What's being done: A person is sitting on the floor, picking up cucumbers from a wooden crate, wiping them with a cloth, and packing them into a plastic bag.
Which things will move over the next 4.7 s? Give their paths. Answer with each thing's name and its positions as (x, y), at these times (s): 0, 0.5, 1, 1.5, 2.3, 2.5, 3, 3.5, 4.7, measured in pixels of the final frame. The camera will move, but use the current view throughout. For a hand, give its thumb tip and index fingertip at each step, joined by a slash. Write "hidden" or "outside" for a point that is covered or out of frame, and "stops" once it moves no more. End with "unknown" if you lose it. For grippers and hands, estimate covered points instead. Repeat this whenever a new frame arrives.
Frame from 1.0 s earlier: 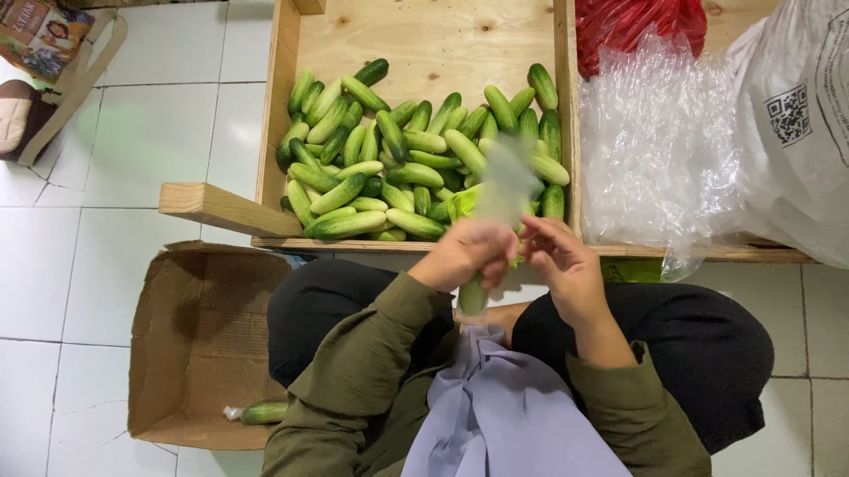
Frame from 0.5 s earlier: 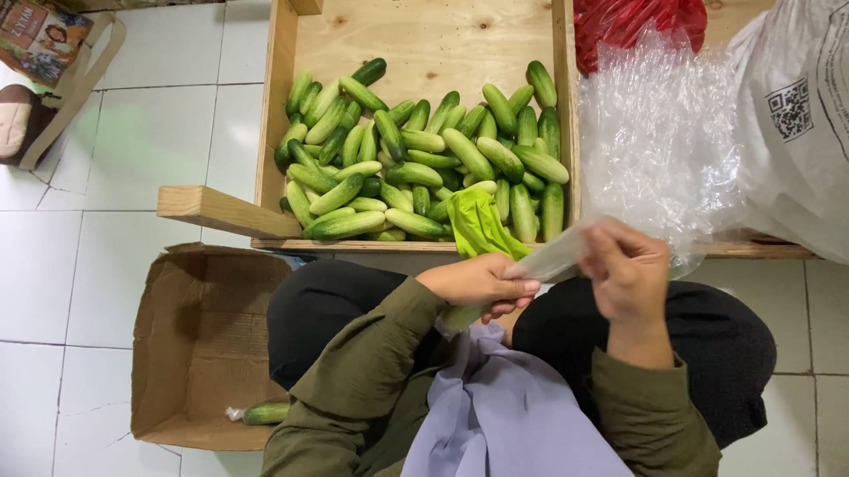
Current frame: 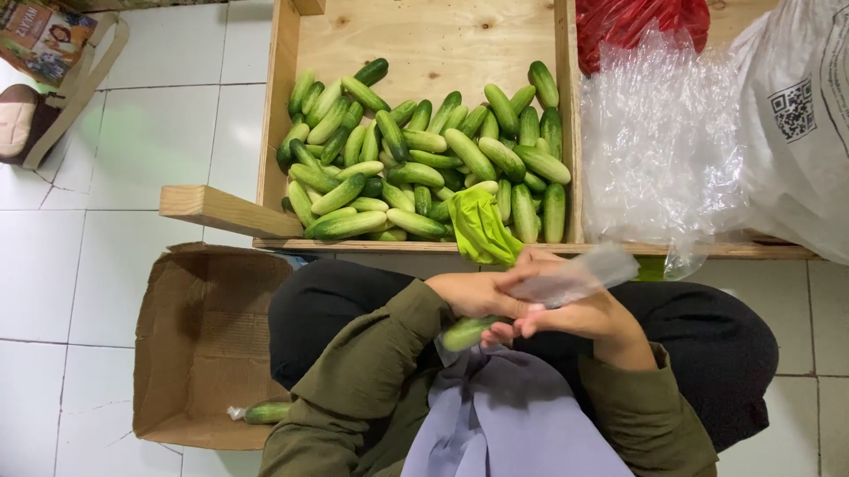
cucumber in a clear plastic bag: (501, 313) (492, 302) (499, 289) (510, 242) (509, 228) (510, 231) (538, 290) (543, 239) (514, 225)
left hand: (539, 313)/(519, 332) (542, 304)/(517, 319) (535, 284)/(519, 297) (531, 253)/(531, 238) (494, 226)/(497, 218) (496, 227)/(502, 219) (512, 241)/(513, 239) (512, 233)/(506, 230) (514, 228)/(514, 220)
right hand: (524, 324)/(515, 253) (563, 260)/(562, 252) (596, 237)/(595, 230) (617, 226)/(622, 215) (544, 236)/(538, 249) (542, 248)/(538, 269) (527, 232)/(514, 242) (510, 245)/(509, 244) (529, 228)/(526, 230)

